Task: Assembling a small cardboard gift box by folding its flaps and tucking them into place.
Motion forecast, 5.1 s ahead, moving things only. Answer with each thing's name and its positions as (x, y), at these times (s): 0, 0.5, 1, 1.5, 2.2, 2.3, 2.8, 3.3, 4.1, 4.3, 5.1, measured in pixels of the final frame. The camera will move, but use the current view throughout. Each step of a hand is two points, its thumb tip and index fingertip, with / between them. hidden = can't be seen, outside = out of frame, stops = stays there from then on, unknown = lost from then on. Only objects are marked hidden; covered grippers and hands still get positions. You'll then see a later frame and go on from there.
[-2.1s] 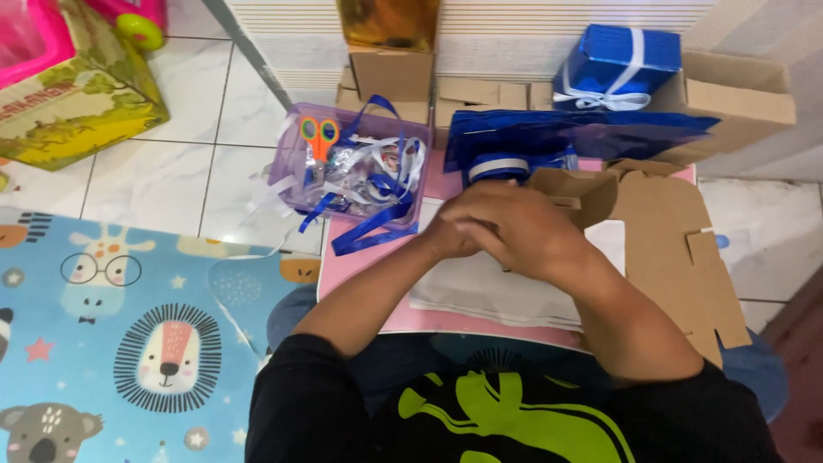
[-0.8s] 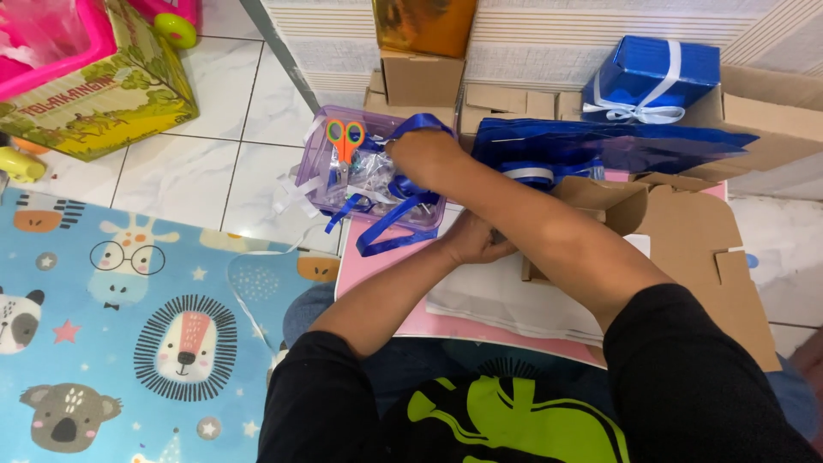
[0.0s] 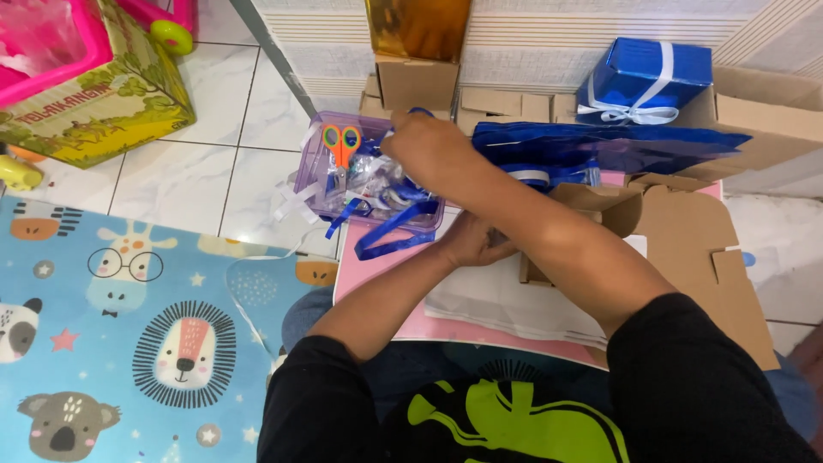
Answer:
small brown cardboard gift box: (592, 216) (592, 216) (592, 216) (592, 216) (583, 243) (583, 241) (584, 240) (584, 237) (584, 236) (584, 236) (589, 242)
white and red charm in clear packet: hidden (448, 187) (513, 232) (520, 245) (591, 254) (585, 256) (569, 259) (570, 258) (573, 249) (573, 249) (585, 259)
left hand: (523, 247)/(515, 227) (506, 234)/(503, 229) (507, 237)/(503, 224) (514, 251)/(512, 235) (529, 247)/(528, 226) (529, 244)/(528, 222) (534, 250)/(531, 221) (533, 250)/(533, 221) (531, 248)/(531, 222) (531, 247)/(531, 221) (524, 248)/(524, 214)
right hand: (401, 154)/(403, 154) (454, 201)/(472, 186) (519, 249)/(526, 229) (533, 256)/(529, 242) (607, 260)/(604, 235) (602, 264)/(603, 241) (588, 260)/(576, 236) (580, 259)/(581, 246) (571, 273)/(569, 275) (574, 272)/(569, 275) (621, 281)/(625, 266)

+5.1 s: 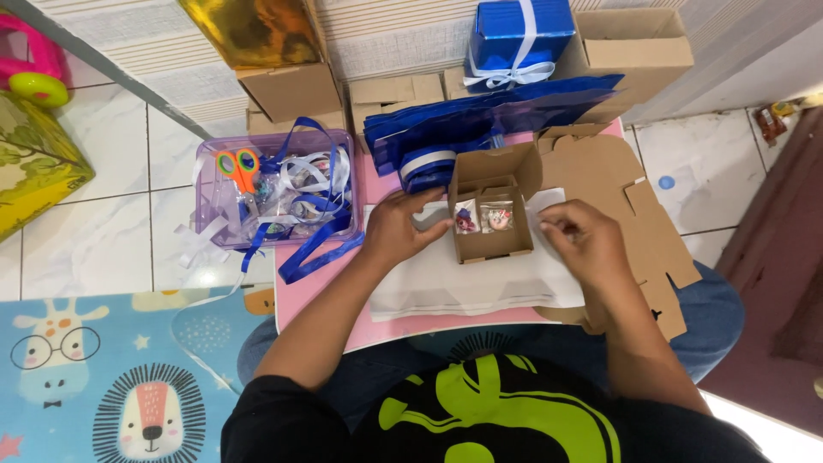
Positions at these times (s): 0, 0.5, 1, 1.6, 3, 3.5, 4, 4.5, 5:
small brown cardboard gift box: (494, 206) (494, 217) (492, 226) (491, 222) (493, 214) (492, 213) (489, 223) stops
left hand: (445, 224)/(437, 191) (445, 259)/(441, 190) (445, 246)/(449, 191) (444, 223)/(445, 190) (461, 215)/(450, 189) (462, 216)/(449, 190) (441, 220)/(447, 187) (448, 218)/(452, 189) (454, 243)/(461, 219)
right hand: (541, 232)/(540, 217) (515, 267)/(540, 181) (511, 264)/(535, 173) (509, 260)/(529, 208) (507, 254)/(535, 188) (506, 253)/(533, 187) (503, 257)/(531, 204) (502, 255)/(542, 188) (502, 251)/(510, 198)

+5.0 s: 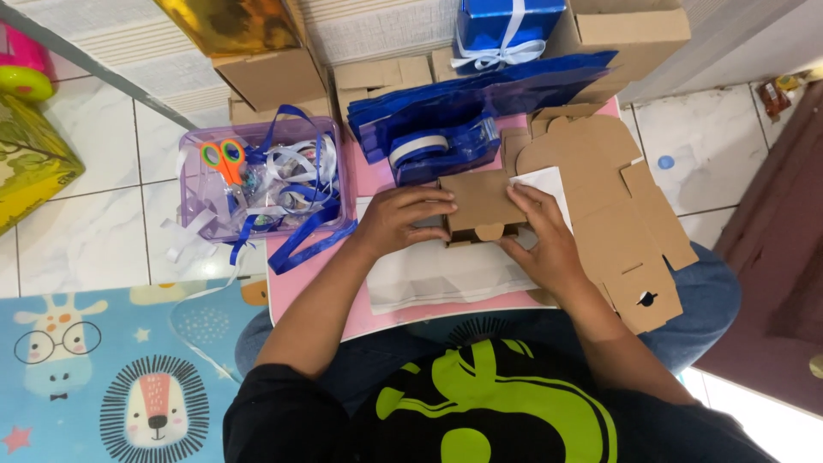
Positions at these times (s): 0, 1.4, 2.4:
right hand: (500, 239)/(507, 184) (489, 238)/(483, 228) (485, 236)/(482, 233)

